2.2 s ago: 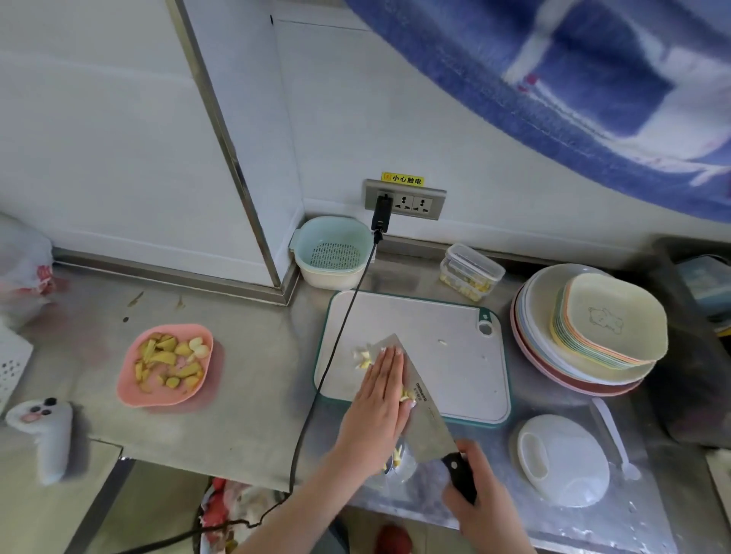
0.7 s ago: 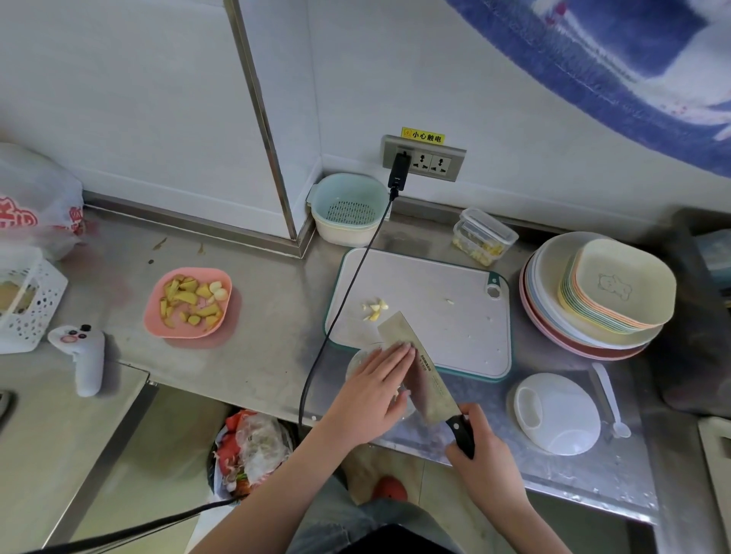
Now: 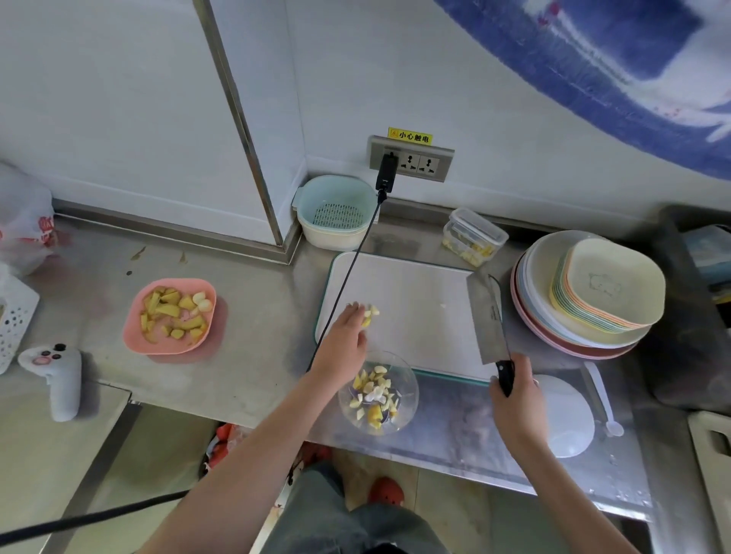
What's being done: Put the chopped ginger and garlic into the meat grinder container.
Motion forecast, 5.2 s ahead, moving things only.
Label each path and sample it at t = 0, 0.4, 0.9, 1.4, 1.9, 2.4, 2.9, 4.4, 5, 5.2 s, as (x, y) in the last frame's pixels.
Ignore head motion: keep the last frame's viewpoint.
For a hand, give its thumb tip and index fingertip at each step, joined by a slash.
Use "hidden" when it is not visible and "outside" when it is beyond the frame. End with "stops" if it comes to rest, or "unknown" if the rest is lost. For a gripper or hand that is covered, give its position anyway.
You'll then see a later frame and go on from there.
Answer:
cleaver with black handle: (491, 331) (490, 327) (410, 317) (486, 352) (440, 329) (404, 324) (398, 329) (408, 391) (433, 377) (442, 369)
small pile of chopped ginger and garlic: (369, 315) (369, 315) (369, 315) (369, 315) (369, 315) (369, 315) (371, 315) (379, 396) (380, 389) (380, 389)
left hand: (362, 326)/(363, 301) (355, 319)/(346, 300) (357, 320)/(354, 300) (352, 322)/(356, 302) (347, 325)/(354, 302) (361, 331)/(360, 302) (364, 322)/(366, 301) (369, 391)/(382, 380) (368, 396)/(386, 382) (369, 397)/(385, 385)
right hand: (497, 381)/(502, 364) (494, 370)/(498, 348) (432, 370)/(428, 340) (486, 395)/(490, 377) (435, 375)/(440, 363) (419, 349)/(416, 345) (411, 354)/(411, 349) (435, 423)/(434, 421) (460, 413)/(458, 413) (463, 405)/(460, 404)

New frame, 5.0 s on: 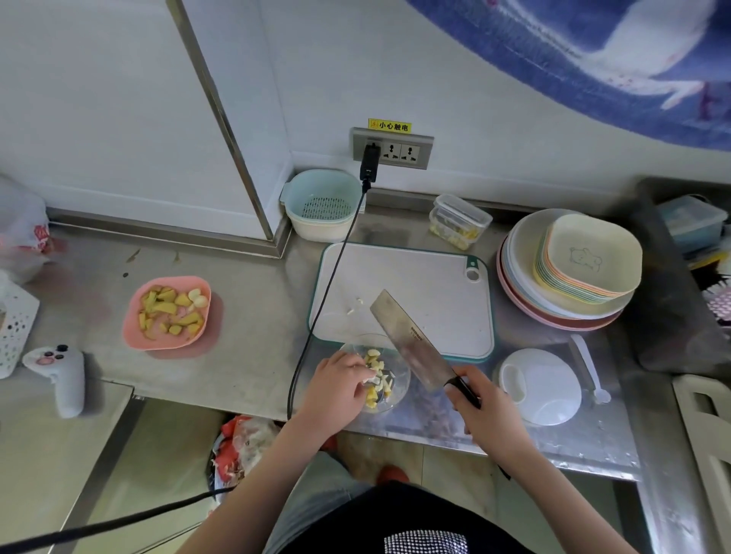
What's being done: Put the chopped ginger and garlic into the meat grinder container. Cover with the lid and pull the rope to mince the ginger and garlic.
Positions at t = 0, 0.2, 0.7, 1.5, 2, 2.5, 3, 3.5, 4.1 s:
cleaver with black handle: (421, 353) (430, 346) (397, 287) (331, 271) (200, 323) (167, 313) stops
clear plastic chopper bowl: (376, 378) (376, 378) (376, 378) (376, 378) (376, 378) (376, 378) (376, 378) (373, 375) (417, 312)
white round chopper lid: (539, 387) (539, 387) (539, 387) (539, 387) (539, 387) (539, 387) (539, 387) (539, 387) (561, 359)
left hand: (362, 377)/(379, 363) (362, 377)/(378, 366) (342, 324)/(345, 327) (322, 305)/(336, 337) (206, 341)/(241, 348) (188, 346)/(199, 352) (244, 312)/(240, 316) (347, 349)/(352, 342) (390, 318)/(387, 311)
right hand: (449, 385)/(446, 385) (451, 378)/(448, 377) (414, 310)/(412, 307) (325, 297)/(333, 299) (198, 340)/(207, 327) (187, 350)/(177, 330) (392, 303)/(381, 295) (502, 373)/(562, 353) (604, 339)/(549, 329)

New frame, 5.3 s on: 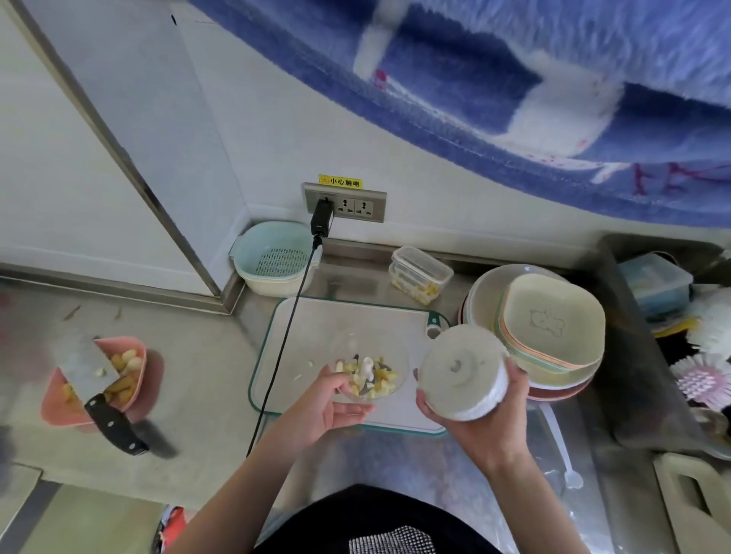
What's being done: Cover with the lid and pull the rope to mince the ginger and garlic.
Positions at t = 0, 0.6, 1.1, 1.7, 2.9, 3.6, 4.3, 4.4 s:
clear plastic chopper bowl: (369, 368) (365, 379) (358, 375) (355, 389) (350, 397) (347, 391) (352, 386) (353, 386)
white round chopper lid: (463, 372) (433, 359) (378, 366) (370, 375) (368, 378) (369, 375) (371, 363) (372, 364)
white pull-cord ring handle: hidden (432, 372) (378, 389) (374, 399) (380, 403) (380, 401) (382, 390) (382, 391)
left hand: (349, 394)/(355, 378) (355, 369)/(365, 373) (332, 335)/(377, 344) (340, 334)/(405, 362) (346, 328)/(398, 359) (342, 325)/(387, 353) (348, 314)/(401, 350) (345, 317)/(399, 351)
right hand: (493, 351)/(447, 344) (406, 387)/(435, 314) (361, 420)/(365, 323) (371, 434)/(345, 338) (366, 445)/(332, 351) (372, 436)/(328, 358) (369, 413)/(334, 328) (371, 414)/(332, 335)

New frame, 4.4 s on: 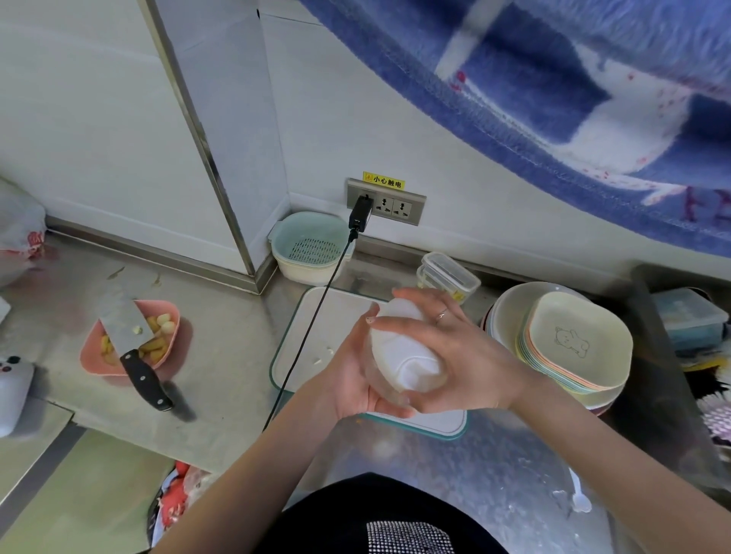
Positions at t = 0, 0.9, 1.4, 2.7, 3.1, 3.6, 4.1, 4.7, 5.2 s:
clear plastic chopper bowl: (380, 371) (377, 371) (381, 376) (384, 366) (398, 367) (388, 364) hidden hidden hidden
white round chopper lid: (407, 348) (400, 349) (405, 356) (389, 352) (397, 350) (389, 350) stops
white pull-cord ring handle: (418, 372) (412, 371) (421, 377) hidden hidden (421, 379) (524, 475) (502, 443) (484, 417)
left hand: (380, 304)/(427, 345) (379, 304)/(426, 342) (403, 313)/(431, 354) (384, 345)/(374, 339) (394, 374)/(362, 326) (377, 390)/(429, 342) (384, 394)/(426, 347) (397, 393)/(423, 346) (391, 391)/(420, 343)
right hand: (400, 397)/(372, 316) (389, 400)/(365, 320) (400, 398)/(366, 336) (379, 394)/(403, 318) (410, 384)/(431, 356) (423, 386)/(417, 376) (537, 475)/(530, 457) (403, 384)/(407, 368) (469, 429)/(470, 425)

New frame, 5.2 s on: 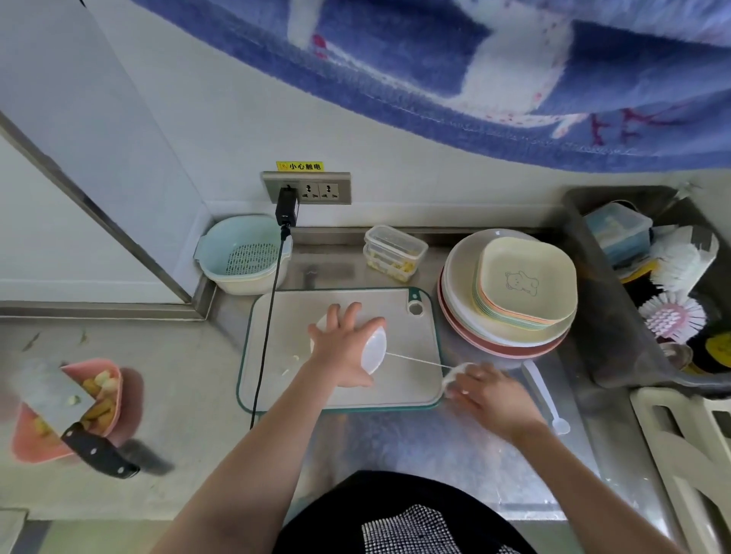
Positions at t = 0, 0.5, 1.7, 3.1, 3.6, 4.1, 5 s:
white round chopper lid: (349, 345) (349, 345) (351, 348) (348, 339) (352, 341) (374, 349) (340, 338)
white pull-cord ring handle: (459, 377) (394, 360) (389, 349) (446, 364) (407, 352) (419, 356) (380, 342)
left hand: (365, 380)/(382, 325) (373, 391)/(381, 327) (356, 339)/(342, 331) (361, 336)/(331, 302) (363, 337)/(335, 302) (385, 348)/(359, 308) (334, 325)/(318, 299)
right hand: (448, 394)/(448, 388) (384, 355)/(399, 369) (372, 355)/(390, 394) (436, 372)/(451, 380) (409, 357)/(407, 360) (411, 362)/(420, 370) (370, 352)/(376, 361)

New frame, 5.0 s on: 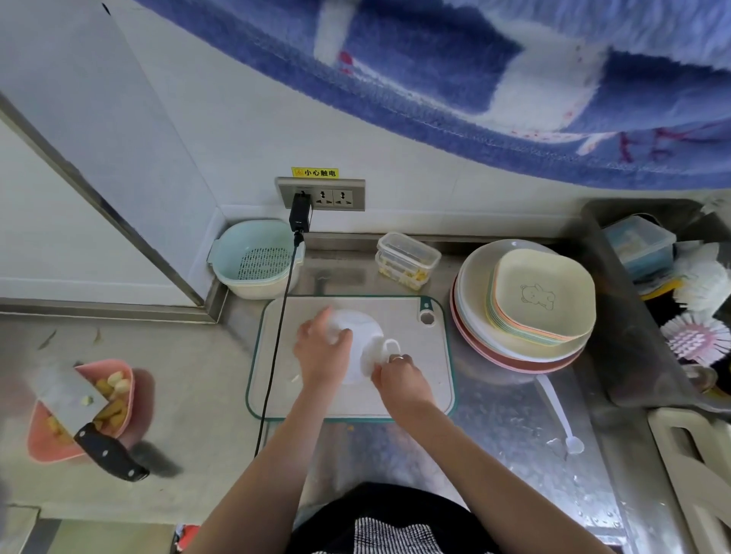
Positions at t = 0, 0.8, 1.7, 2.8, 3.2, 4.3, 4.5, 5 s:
white round chopper lid: (351, 346) (333, 337) (345, 349) (331, 343) (336, 344) (329, 349) (338, 344) (339, 350)
white pull-cord ring handle: (391, 352) (482, 405) (478, 394) (489, 407) (406, 363) (447, 377) (466, 375) (432, 379)
left hand: (345, 333)/(329, 306) (345, 377)/(364, 321) (363, 381)/(376, 326) (355, 375)/(364, 318) (359, 376)/(369, 321) (350, 385)/(362, 328) (350, 376)/(371, 325) (352, 386)/(375, 333)
right hand: (381, 362)/(386, 371) (477, 411)/(478, 412) (468, 401)/(476, 399) (476, 405)/(484, 414) (397, 386)/(396, 387) (435, 397)/(443, 400) (447, 390)/(462, 402) (421, 428)/(434, 428)

